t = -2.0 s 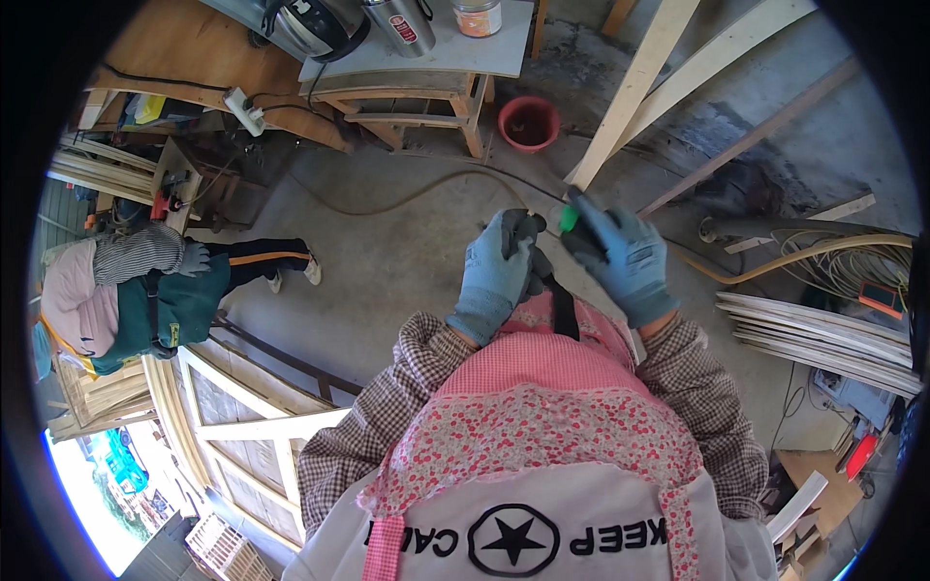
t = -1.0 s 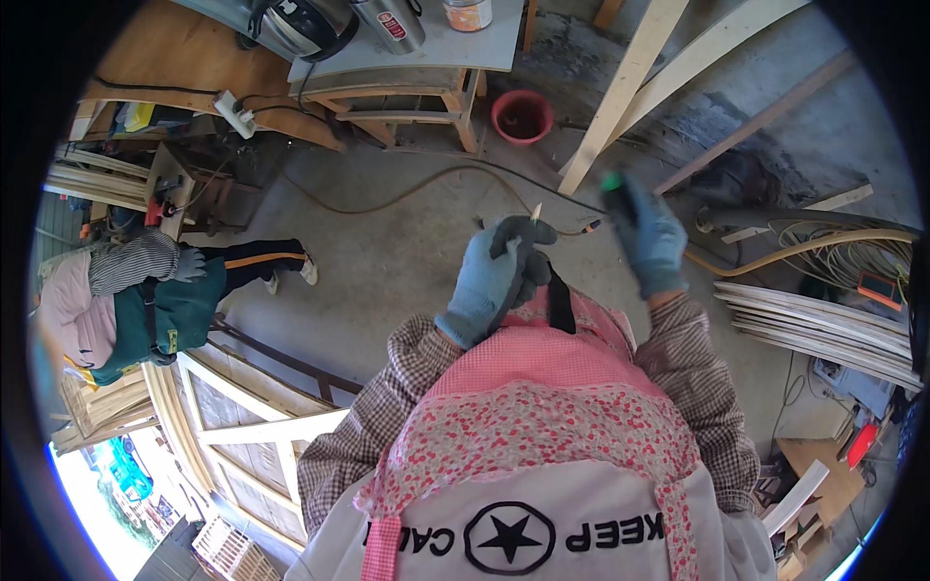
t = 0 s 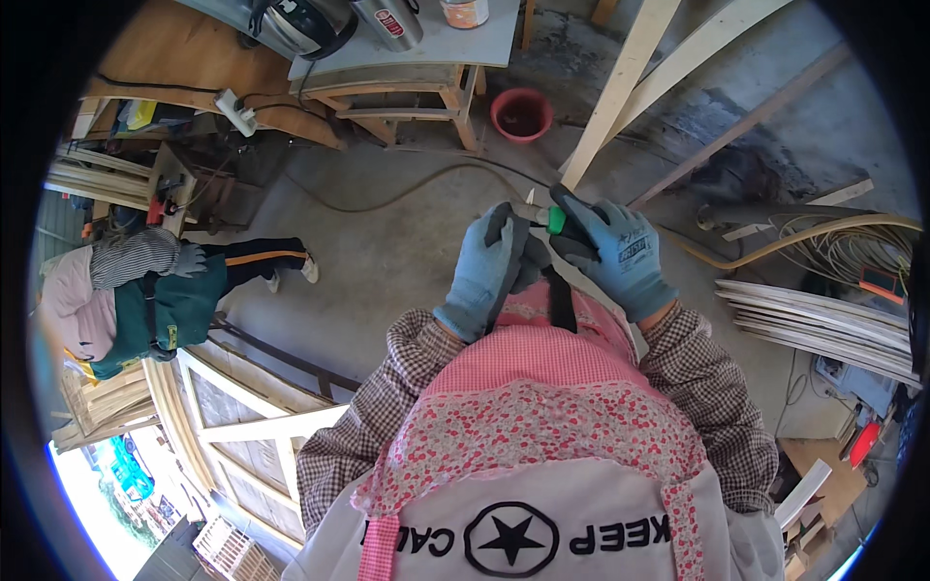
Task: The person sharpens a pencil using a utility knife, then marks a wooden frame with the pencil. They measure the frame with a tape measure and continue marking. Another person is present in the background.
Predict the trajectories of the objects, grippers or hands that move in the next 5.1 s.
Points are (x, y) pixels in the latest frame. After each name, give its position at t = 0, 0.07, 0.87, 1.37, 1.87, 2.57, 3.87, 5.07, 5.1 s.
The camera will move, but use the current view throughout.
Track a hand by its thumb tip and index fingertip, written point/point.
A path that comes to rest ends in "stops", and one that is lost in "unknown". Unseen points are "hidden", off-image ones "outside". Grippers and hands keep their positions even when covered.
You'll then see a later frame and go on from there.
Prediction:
dark green pencil: (517, 247) (518, 248) (509, 256) (500, 263) (499, 256) (499, 257) (512, 251) (520, 232) (519, 232)
left hand: (524, 211)/(535, 230) (523, 214)/(533, 235) (514, 221)/(528, 234) (506, 220)/(523, 239) (503, 215)/(516, 228) (505, 215)/(518, 232) (520, 212)/(535, 223) (526, 221)/(525, 215) (527, 222)/(526, 216)
right hand: (569, 254)/(563, 190) (569, 256)/(562, 194) (568, 236)/(566, 177) (556, 257)/(544, 193) (557, 250)/(549, 189) (556, 253)/(545, 190) (570, 240)/(562, 181) (565, 243)/(556, 183) (572, 232)/(568, 172)

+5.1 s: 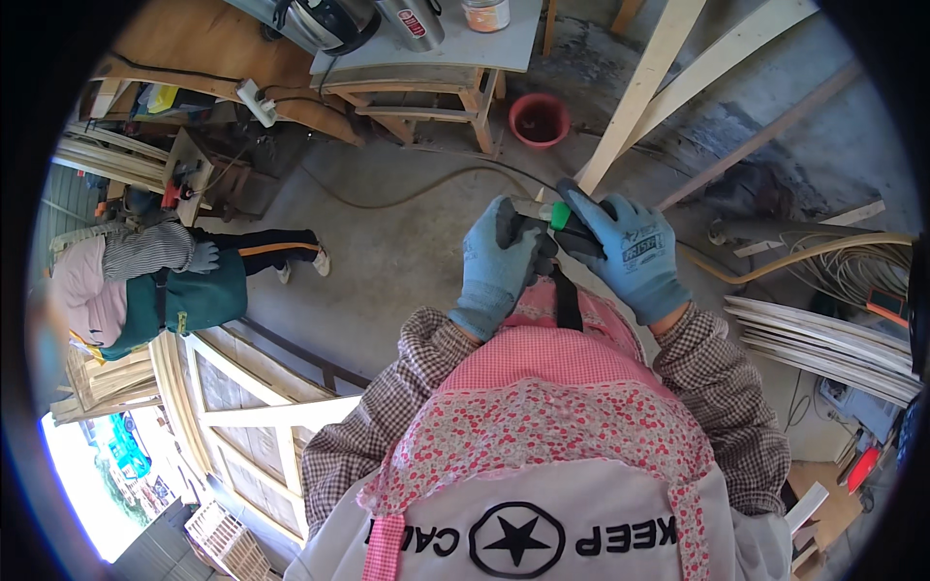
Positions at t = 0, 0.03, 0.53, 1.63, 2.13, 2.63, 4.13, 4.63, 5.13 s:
dark green pencil: (529, 235) (528, 235) (519, 230) (520, 219) (522, 228) (517, 222) (504, 244) (507, 243) (514, 241)
green and black utility knife: (570, 221) (570, 220) (567, 220) (593, 195) (568, 212) (569, 219) (554, 223) (627, 172) (560, 218)
left hand: (536, 225)/(535, 219) (536, 226)/(535, 220) (528, 223)/(526, 215) (524, 219)/(527, 212) (525, 220)/(527, 211) (520, 217)/(520, 205) (509, 218)/(519, 216) (512, 221)/(526, 218) (513, 216)/(528, 220)
right hand: (573, 249)/(567, 188) (581, 238)/(579, 179) (572, 249)/(566, 188) (591, 220)/(599, 160) (578, 232)/(572, 174) (571, 243)/(566, 181) (556, 254)/(552, 186) (606, 202)/(619, 145) (565, 249)/(560, 186)

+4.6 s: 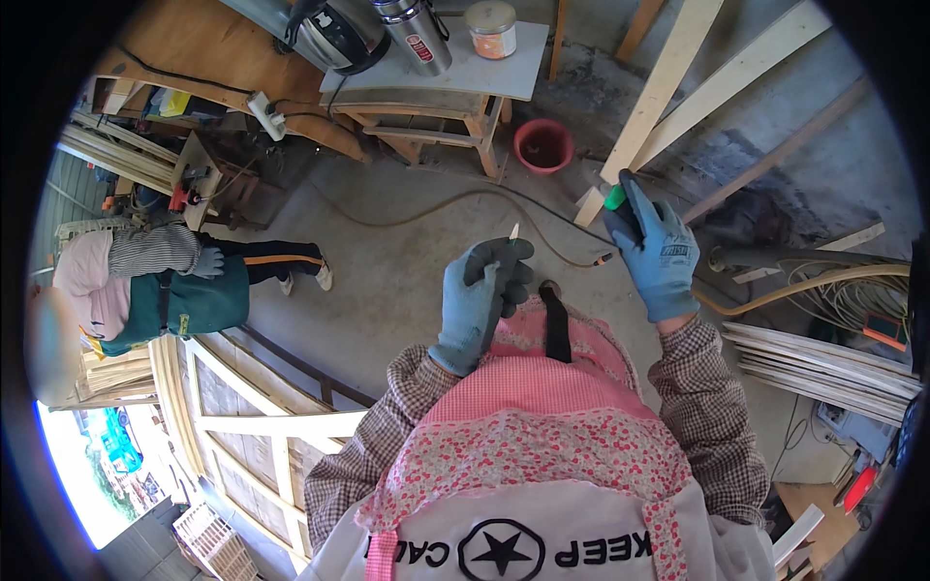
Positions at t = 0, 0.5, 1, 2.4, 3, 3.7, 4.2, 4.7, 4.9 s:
dark green pencil: (501, 276) (509, 274) (507, 275) (505, 285) (501, 290) (510, 297) (519, 300) (533, 280) (541, 276)
green and black utility knife: (622, 208) (555, 252) (556, 255) (591, 233) (642, 211) (583, 239) (576, 268) (586, 265) (589, 260)
left hand: (507, 255)/(521, 252) (509, 250)/(523, 254) (511, 244)/(526, 252) (516, 243)/(532, 249) (518, 251)/(539, 258) (522, 259)/(541, 269) (534, 275)/(543, 297) (534, 257)/(544, 249) (535, 260)/(547, 248)
right hand: (600, 236)/(615, 181) (559, 282)/(555, 221) (560, 285)/(557, 220) (593, 259)/(600, 199) (617, 235)/(636, 186) (583, 268)/(591, 211) (571, 297)/(574, 238) (585, 293)/(590, 231) (593, 285)/(595, 226)

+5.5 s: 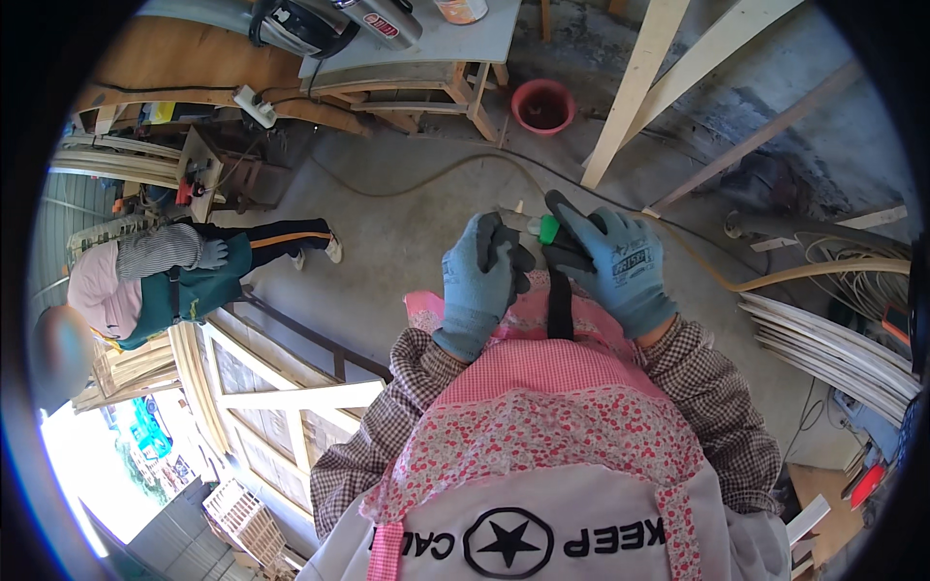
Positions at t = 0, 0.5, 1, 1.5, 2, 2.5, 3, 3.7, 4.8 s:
dark green pencil: (510, 254) (517, 259) (491, 252) (440, 253) (423, 250) (338, 276) (335, 366) (310, 378) (418, 426)
green and black utility knife: (558, 234) (561, 245) (608, 191) (474, 243) (552, 179) (465, 220) (321, 215) hidden hidden
left hand: (503, 241)/(512, 225) (513, 254)/(515, 232) (486, 259)/(489, 239) (438, 259)/(431, 238) (420, 258)/(427, 241) (336, 270)/(340, 251) (314, 342)/(319, 333) (293, 377)/(299, 371) (449, 452)/(439, 455)
right hand: (565, 261)/(562, 197) (564, 279)/(559, 215) (598, 218)/(608, 162) (487, 272)/(463, 211) (535, 201)/(544, 150) (451, 195)/(453, 198) (305, 206)/(310, 202) (96, 146)/(99, 146) (378, 386)/(376, 411)

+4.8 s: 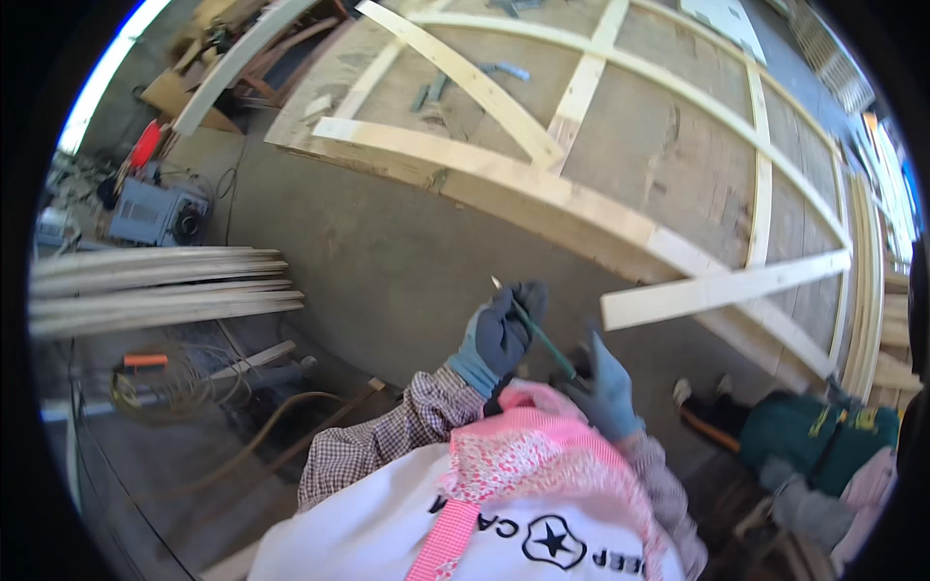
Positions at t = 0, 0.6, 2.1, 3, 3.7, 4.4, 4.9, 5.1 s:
dark green pencil: (535, 330) (446, 207) (565, 199) (563, 178) (602, 169) (601, 187) (555, 133) (539, 115)
loose pale wooden plank: (468, 76) (468, 76) (498, 89) (493, 87) (492, 89) (487, 83) (446, 48) (436, 54)
left hand: (502, 292)/(519, 283) (405, 227)/(429, 225) (510, 151)/(551, 148) (511, 153)/(551, 149) (511, 153)/(551, 149) (514, 154)/(553, 150) (447, 138)/(457, 111) (371, 153)/(374, 138)
right hand: (570, 385)/(590, 344) (441, 231)/(437, 200) (569, 192)/(575, 194) (559, 172)/(567, 167) (594, 159)/(593, 160) (594, 170)/(595, 169) (530, 147)/(547, 120) (514, 134)/(533, 103)

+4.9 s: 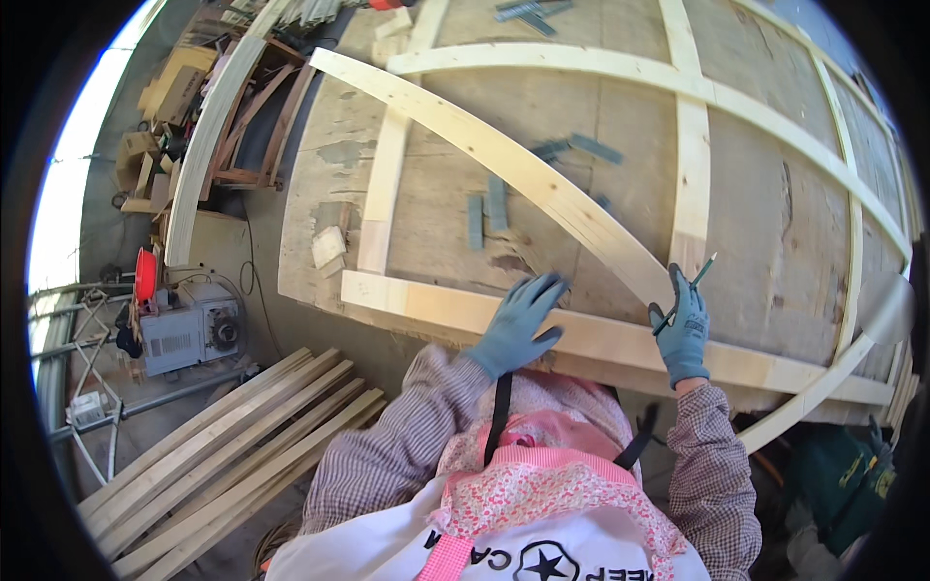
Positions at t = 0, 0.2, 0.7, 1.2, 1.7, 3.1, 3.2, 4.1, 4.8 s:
dark green pencil: (689, 289) (659, 245) hidden hidden hidden (713, 253) (715, 253) hidden (392, 66)
loose pale wooden plank: (501, 154) (481, 143) (457, 154) (458, 197) (466, 165) (520, 140) (521, 140) (469, 110) hidden
left hand: (557, 329)/(560, 282) (447, 339)/(437, 309) (341, 219)/(357, 213) (401, 162)/(430, 167) (516, 205)/(529, 208) (434, 128)/(427, 101) (435, 126)/(426, 99) (444, 123)/(440, 99) unknown
right hand: (658, 308)/(678, 268) (626, 271)/(647, 223) (567, 310)/(596, 260) (611, 389)/(656, 338) (595, 283)/(610, 219) (682, 295)/(705, 232) (685, 295)/(707, 232) (523, 51)/(527, 40) (379, 73)/(392, 81)

